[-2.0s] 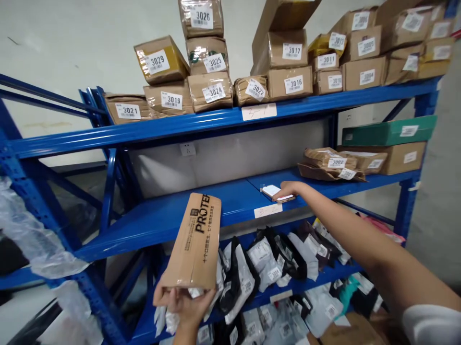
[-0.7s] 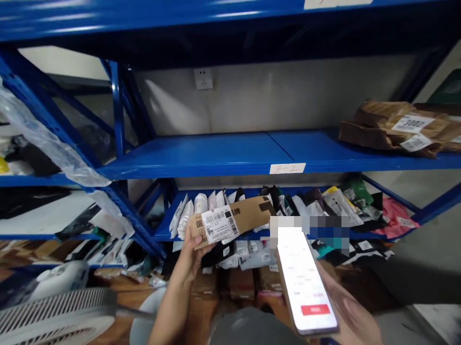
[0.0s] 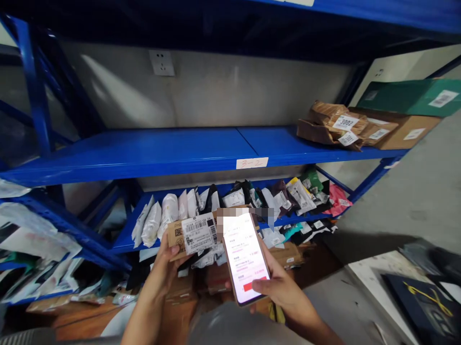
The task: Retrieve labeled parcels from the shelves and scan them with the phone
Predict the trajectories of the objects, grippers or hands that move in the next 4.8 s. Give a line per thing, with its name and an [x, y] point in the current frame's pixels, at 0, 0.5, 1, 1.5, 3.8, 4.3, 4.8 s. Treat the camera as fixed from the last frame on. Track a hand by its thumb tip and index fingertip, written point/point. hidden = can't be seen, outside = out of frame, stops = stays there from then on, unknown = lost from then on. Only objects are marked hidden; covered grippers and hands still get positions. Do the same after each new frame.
long printed cardboard box labeled 3028: [202, 233] [206, 237] [211, 235] [213, 234] hidden [173, 142] [172, 146]
smartphone: [245, 257] [250, 251] [251, 249] [253, 249] [250, 196] [242, 153] [233, 152]
left hand: [179, 242]/[178, 224] [187, 238]/[184, 218] [190, 234]/[188, 215] [193, 233]/[192, 213] unknown
right hand: [253, 292]/[249, 232] [255, 279]/[255, 228] [255, 273]/[256, 227] [255, 271]/[255, 229] [258, 177]/[252, 182] [251, 127]/[239, 139] [244, 124]/[240, 134]

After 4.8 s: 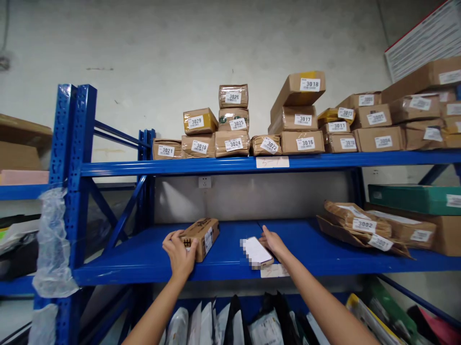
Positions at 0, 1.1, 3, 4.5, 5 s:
smartphone: [257, 252] [252, 249] [252, 249] [257, 252] outside
brown cardboard box labeled 3017: [294, 119] [294, 119] [338, 82] [211, 328] outside
yellow-taped cardboard box labeled 3018: [300, 91] [300, 91] [299, 87] [292, 124] hidden
left hand: [194, 239]/[183, 232] [226, 167]/[209, 148] [315, 90]/[287, 69] outside/[181, 320] outside/[184, 326]
right hand: [263, 226]/[261, 236] [266, 230]/[268, 234] [356, 75]/[389, 61] [251, 261]/[257, 250] outside/[273, 332]

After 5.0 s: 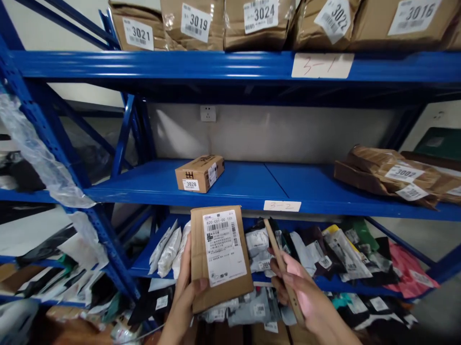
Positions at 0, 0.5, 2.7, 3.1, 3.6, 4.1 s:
smartphone: [283, 271] [265, 280] [267, 286] [265, 274] [266, 276] [267, 279]
brown cardboard box labeled 3017: [220, 256] [218, 262] [222, 267] stops
left hand: [201, 275]/[190, 239] [205, 274]/[195, 245] [207, 279]/[200, 254] [208, 279]/[200, 254] [210, 276]/[203, 253] [209, 281]/[200, 254]
right hand: [283, 268]/[271, 250] [279, 260]/[270, 245] [275, 269]/[264, 264] [275, 297]/[271, 253] [275, 296]/[274, 251] [274, 296]/[276, 253]

